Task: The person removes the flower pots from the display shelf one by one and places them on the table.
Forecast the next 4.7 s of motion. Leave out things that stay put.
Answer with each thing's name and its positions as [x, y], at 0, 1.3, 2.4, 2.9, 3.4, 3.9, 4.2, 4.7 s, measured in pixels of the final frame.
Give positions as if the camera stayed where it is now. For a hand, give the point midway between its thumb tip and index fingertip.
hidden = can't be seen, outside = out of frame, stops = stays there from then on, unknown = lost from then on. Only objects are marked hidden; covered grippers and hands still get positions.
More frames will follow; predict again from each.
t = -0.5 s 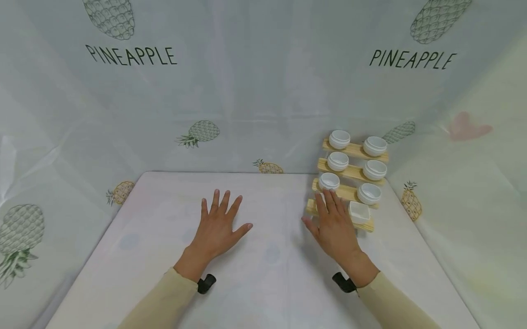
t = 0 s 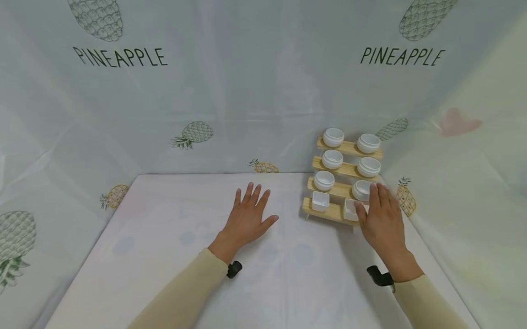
tiered wooden display shelf: [343, 181] [344, 181] [332, 183] [317, 184] [300, 186] [277, 185] [268, 184] [264, 184]
small square white pot: [320, 201] [320, 201] [309, 204] [295, 207] [279, 211] [257, 212] [249, 211] [244, 212]
square white pot: [352, 210] [352, 210] [343, 212] [329, 214] [312, 215] [290, 214] [283, 212] [278, 212]
round white pot: [362, 190] [362, 190] [352, 192] [337, 194] [320, 195] [297, 192] [288, 190] [283, 191]
left hand: [273, 205] [309, 202] unknown
right hand: [370, 197] [377, 202] [364, 205] [350, 206] [333, 208] [309, 204] [300, 202] [296, 202]

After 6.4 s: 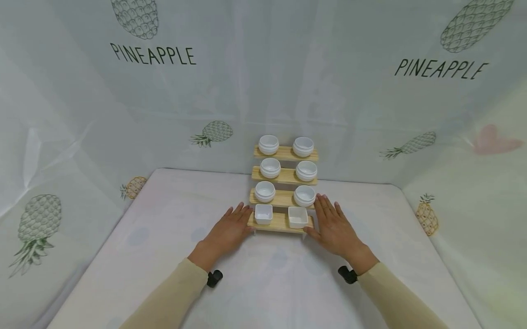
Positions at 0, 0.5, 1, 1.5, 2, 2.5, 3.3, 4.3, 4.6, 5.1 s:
left hand: [253, 221] [253, 222] [252, 222] [252, 221] [253, 222] [253, 222] [252, 222] [241, 217] [233, 205] [254, 217]

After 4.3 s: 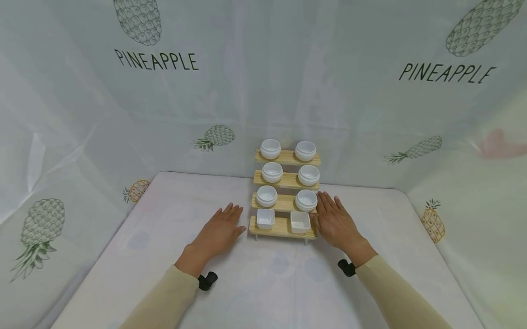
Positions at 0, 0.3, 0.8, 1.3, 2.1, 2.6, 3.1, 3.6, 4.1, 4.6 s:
small square white pot: [265, 218] [265, 218] [265, 218] [266, 218] [265, 219] [264, 219] [263, 220] [259, 221] [224, 202] [225, 200]
left hand: [243, 221] [235, 209] [256, 221] [261, 220] [261, 228] [261, 221] [261, 222] [255, 223] [221, 205] [223, 200]

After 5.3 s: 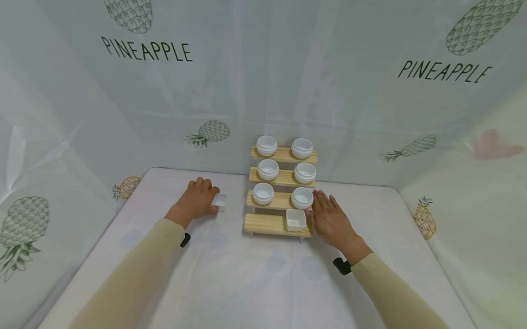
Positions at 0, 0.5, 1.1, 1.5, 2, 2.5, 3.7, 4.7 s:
square white pot: [296, 219] [296, 219] [296, 219] [296, 219] [296, 219] [296, 219] [297, 221] [221, 225]
left hand: [217, 203] [211, 203] [211, 202] [212, 201] [213, 198] [246, 213] [293, 226] [218, 226]

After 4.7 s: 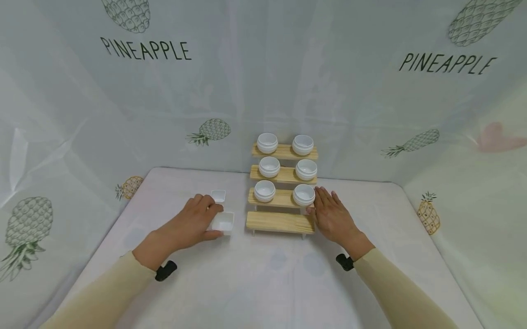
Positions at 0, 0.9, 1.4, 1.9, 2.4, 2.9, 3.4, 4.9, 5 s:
square white pot: [222, 223] [199, 199] stops
left hand: [220, 225] [195, 200] [197, 198] [197, 197] [197, 197] [200, 186] [251, 179] [305, 200] [305, 201]

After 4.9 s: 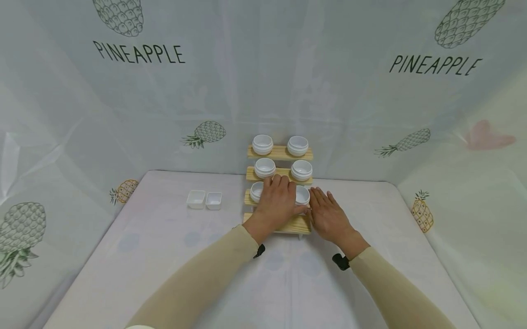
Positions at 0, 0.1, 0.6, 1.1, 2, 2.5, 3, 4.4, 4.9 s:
round white pot: [300, 196] [300, 196] [301, 199] [297, 205] [221, 217] [213, 222] [211, 221] [210, 216] [210, 216]
left hand: [300, 201] [301, 201] [300, 202] [296, 207] [220, 221] [210, 227] [208, 225] [222, 209] [253, 194]

